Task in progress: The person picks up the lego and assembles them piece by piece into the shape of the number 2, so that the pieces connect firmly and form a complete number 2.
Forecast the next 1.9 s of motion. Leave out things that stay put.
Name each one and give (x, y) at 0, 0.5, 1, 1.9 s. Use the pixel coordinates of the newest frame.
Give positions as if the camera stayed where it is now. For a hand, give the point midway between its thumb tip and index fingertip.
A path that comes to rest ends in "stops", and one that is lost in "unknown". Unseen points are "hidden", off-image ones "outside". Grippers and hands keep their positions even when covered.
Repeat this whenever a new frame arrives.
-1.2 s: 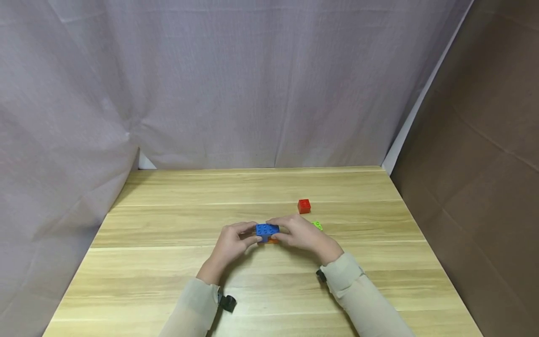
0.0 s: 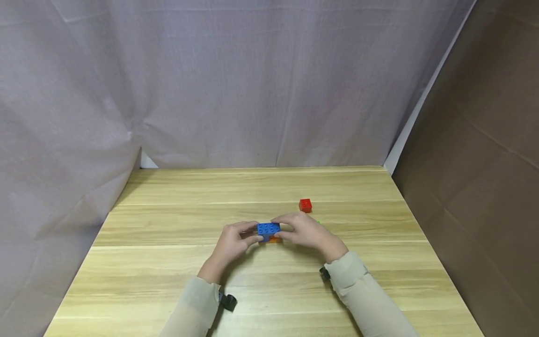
right hand: (282, 228) (286, 224) (293, 214) unknown

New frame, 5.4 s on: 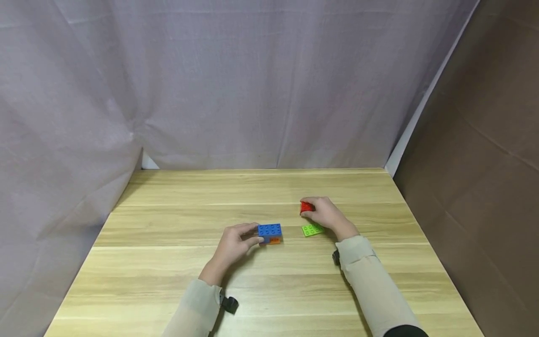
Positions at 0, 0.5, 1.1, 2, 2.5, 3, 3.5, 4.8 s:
red square lego brick: (306, 207) (303, 206) (302, 206) (294, 207) (290, 209) (286, 211) (281, 215) (275, 226)
right hand: (309, 206) (306, 206) (306, 205) (298, 205) (295, 207) (290, 210) (287, 214) (278, 227)

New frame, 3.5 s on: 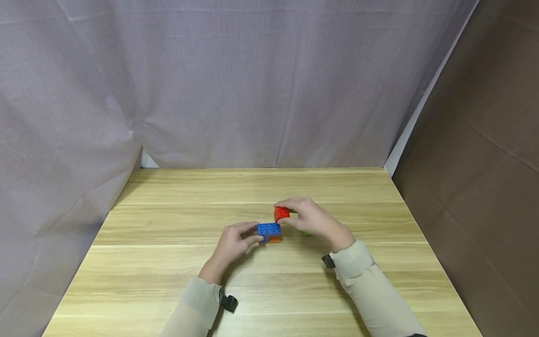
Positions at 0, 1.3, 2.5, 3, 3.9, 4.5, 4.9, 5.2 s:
red square lego brick: (281, 214) (275, 225) stops
right hand: (286, 213) (278, 226) stops

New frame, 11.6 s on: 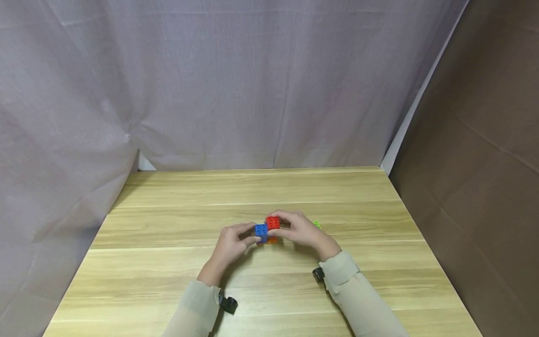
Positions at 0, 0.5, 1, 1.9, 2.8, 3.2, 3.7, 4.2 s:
lime green flat lego plate: (318, 225) (318, 225) (318, 225) (318, 225) (318, 225) (307, 230) stops
right hand: (276, 226) (280, 227) (282, 227) (303, 218) (315, 226) stops

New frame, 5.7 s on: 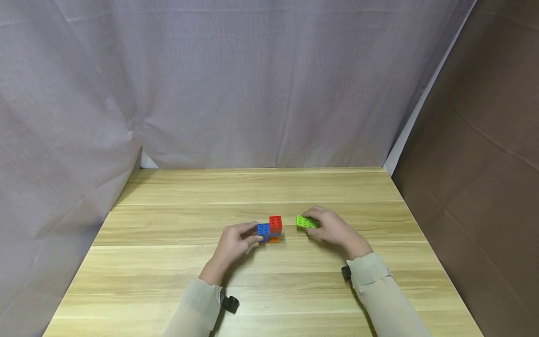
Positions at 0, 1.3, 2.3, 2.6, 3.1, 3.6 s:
lime green flat lego plate: (307, 222) (301, 218) (299, 216) (297, 214) (287, 214) (279, 215)
right hand: (312, 222) (307, 218) (306, 217) (304, 216) (295, 216) (286, 217)

